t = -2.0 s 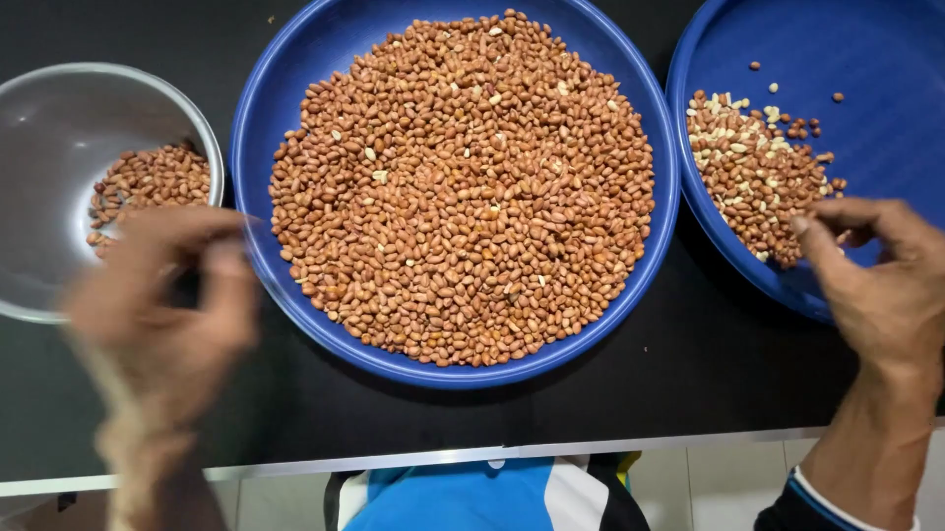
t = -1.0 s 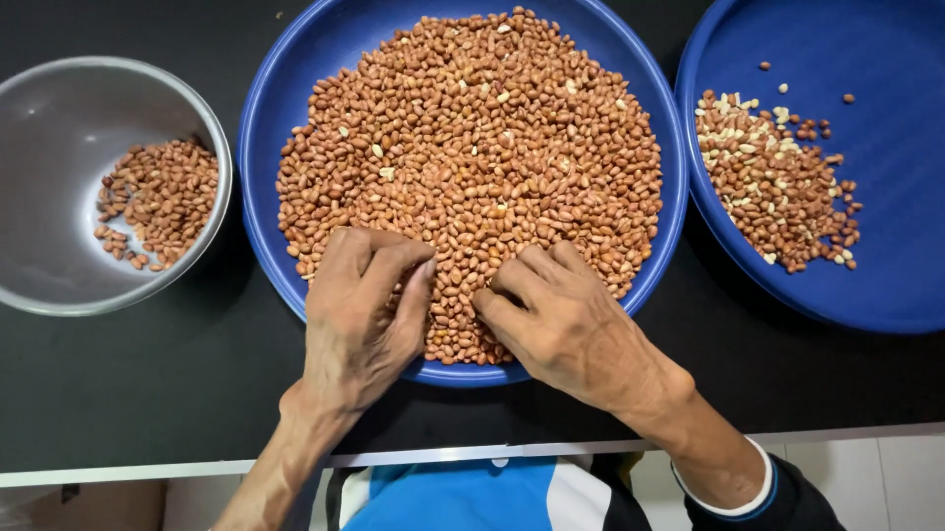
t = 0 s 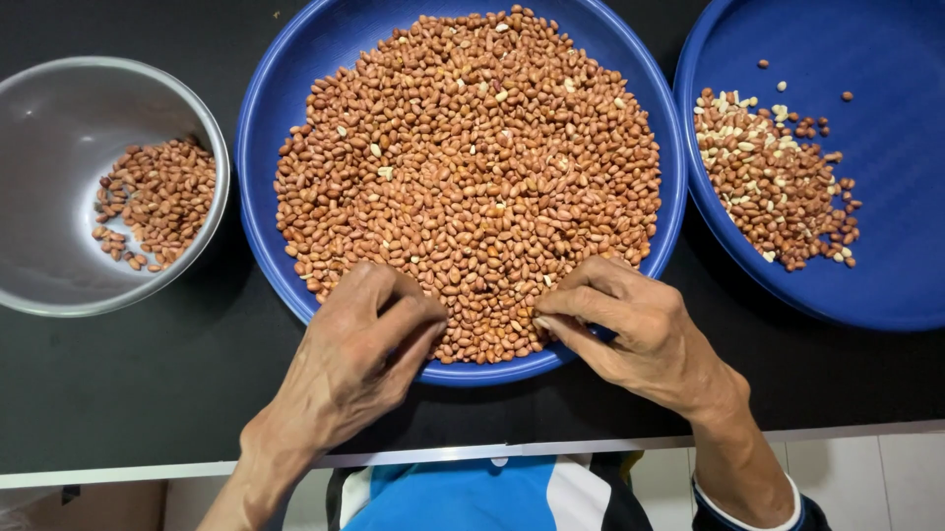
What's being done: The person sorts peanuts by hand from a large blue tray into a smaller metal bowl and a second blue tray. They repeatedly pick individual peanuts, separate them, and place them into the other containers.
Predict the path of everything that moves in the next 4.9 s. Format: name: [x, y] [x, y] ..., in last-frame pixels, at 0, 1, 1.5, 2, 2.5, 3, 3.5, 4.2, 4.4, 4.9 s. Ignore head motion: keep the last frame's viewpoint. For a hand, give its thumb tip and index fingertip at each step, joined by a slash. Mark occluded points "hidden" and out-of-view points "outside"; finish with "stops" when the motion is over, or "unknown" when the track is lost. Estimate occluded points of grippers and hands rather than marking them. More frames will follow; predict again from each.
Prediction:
left hand: [441, 323]/[441, 311] [494, 341]/[486, 314] [465, 233]/[445, 225] [432, 244]/[434, 237] [415, 235]/[417, 233] [426, 249]/[428, 245] [414, 237]/[417, 239] [411, 238]/[417, 239] [416, 247]/[423, 249] [449, 292]/[437, 289]
right hand: [539, 325]/[536, 306] [543, 343]/[537, 323] [544, 251]/[538, 224] [542, 299]/[539, 285] [522, 319]/[515, 304] [516, 286]/[513, 280] [461, 299]/[463, 295] [458, 285]/[475, 305] [480, 288]/[480, 281] [655, 271]/[657, 265]

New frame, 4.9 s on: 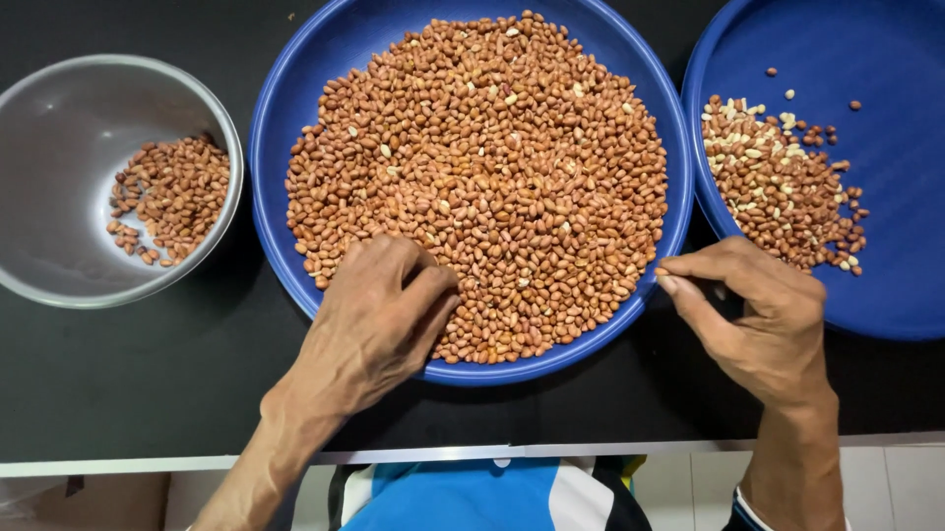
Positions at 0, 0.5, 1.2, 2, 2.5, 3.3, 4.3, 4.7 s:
left hand: [457, 290]/[445, 287] [404, 275]/[409, 274] [437, 318]/[436, 324] [411, 306]/[401, 305] [201, 203]/[186, 198] [458, 326]/[454, 324] [418, 194]/[411, 177] [417, 203]/[420, 200]
right hand: [662, 274]/[664, 267] [803, 244]/[814, 239] [813, 234]/[824, 221] [753, 249]/[751, 244] [577, 293]/[581, 282] [570, 316]/[559, 296] [555, 231]/[563, 209] [485, 294]/[484, 277]

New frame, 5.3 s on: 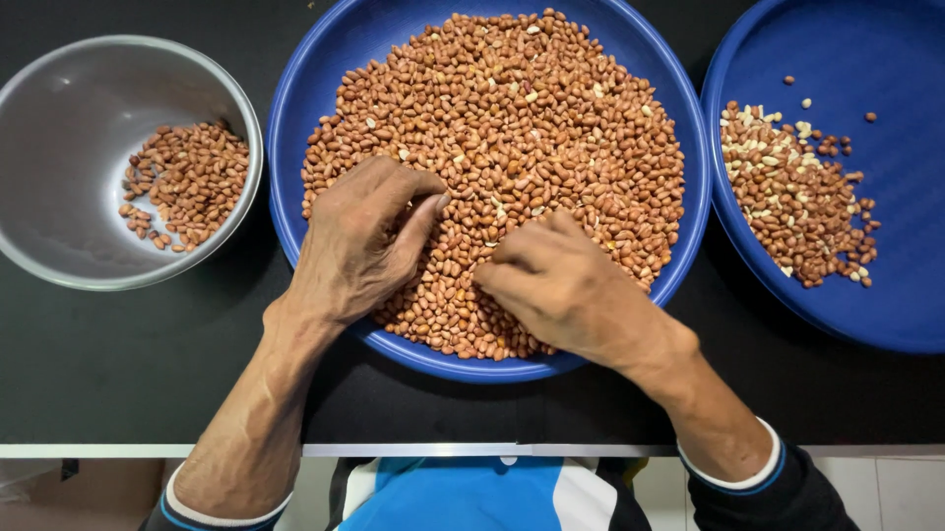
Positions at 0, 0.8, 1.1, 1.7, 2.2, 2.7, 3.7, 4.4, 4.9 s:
left hand: [439, 199]/[439, 196] [465, 306]/[458, 313] [479, 314]/[479, 321] [462, 303]/[477, 300] [501, 311]/[494, 324] [490, 310]/[484, 322] [98, 161]/[101, 138] [499, 312]/[488, 317] [491, 292]/[494, 286]
right hand: [490, 277]/[483, 281] [616, 260]/[640, 250] [613, 259]/[634, 250] [615, 257]/[632, 249] [614, 257]/[630, 247] [616, 257]/[630, 250] [862, 194]/[876, 194] [599, 312]/[596, 298] [557, 326]/[574, 344]

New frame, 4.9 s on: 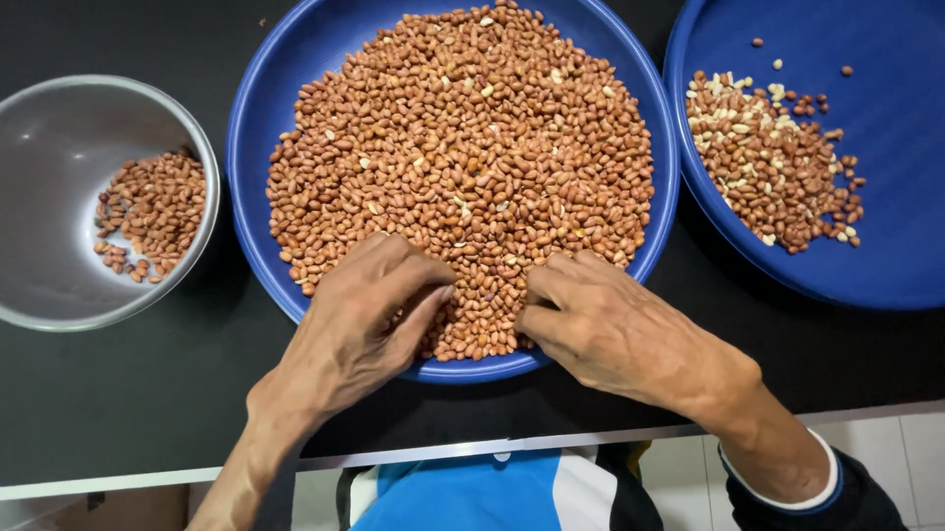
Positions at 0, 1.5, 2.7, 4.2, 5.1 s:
small pale peanut: hidden hidden [591, 256] [582, 259] [773, 199]
left hand: [450, 291]/[454, 285] [424, 309]/[430, 299] [452, 334]/[438, 344] [499, 330]/[490, 339] [220, 242]/[210, 221]
right hand: [525, 319]/[544, 335] [471, 317]/[465, 325] [595, 266]/[604, 251] [585, 266]/[595, 251] [786, 196]/[810, 190]

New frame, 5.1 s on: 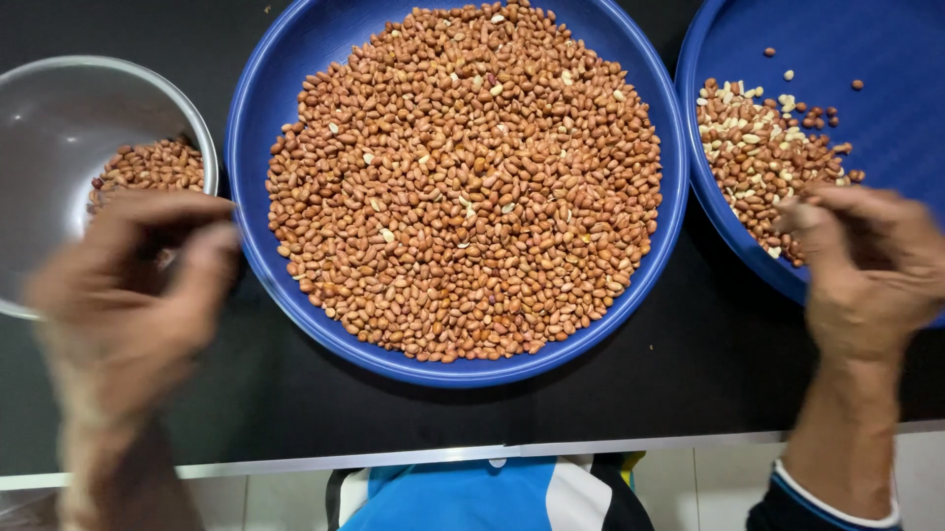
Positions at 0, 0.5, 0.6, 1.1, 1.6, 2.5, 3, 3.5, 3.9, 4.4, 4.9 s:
left hand: [227, 226]/[218, 204] [239, 217]/[250, 200] [420, 278]/[429, 275] [526, 319]/[520, 326] [545, 327]/[549, 323] [537, 314]/[531, 322] [499, 316]/[500, 313] [56, 156]/[62, 133] [537, 314]/[531, 317] [573, 309]/[571, 304] [548, 307]/[536, 315]
right hand: [800, 201]/[825, 195] [815, 186]/[828, 171] [718, 216]/[733, 201] [624, 274]/[625, 260] [616, 279]/[620, 267] [621, 260]/[627, 255] [619, 260]/[624, 257] [623, 263]/[631, 258] [623, 261]/[626, 255] stops

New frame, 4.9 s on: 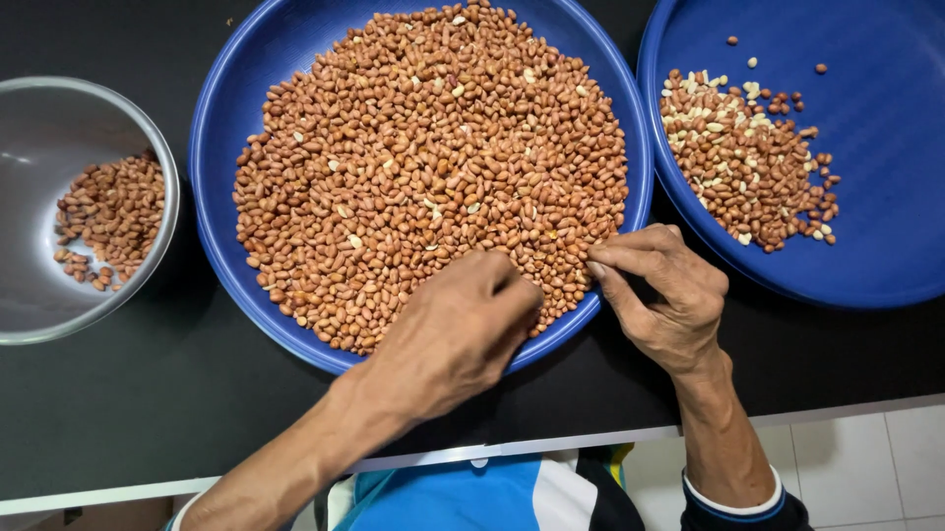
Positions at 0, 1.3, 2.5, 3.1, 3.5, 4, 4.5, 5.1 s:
left hand: [525, 306]/[513, 315] [420, 278]/[421, 275] [69, 182]/[75, 170] [524, 318]/[537, 303] [528, 312]/[562, 282] [526, 284]/[537, 268] [533, 288]/[525, 288] [511, 269]/[508, 265]

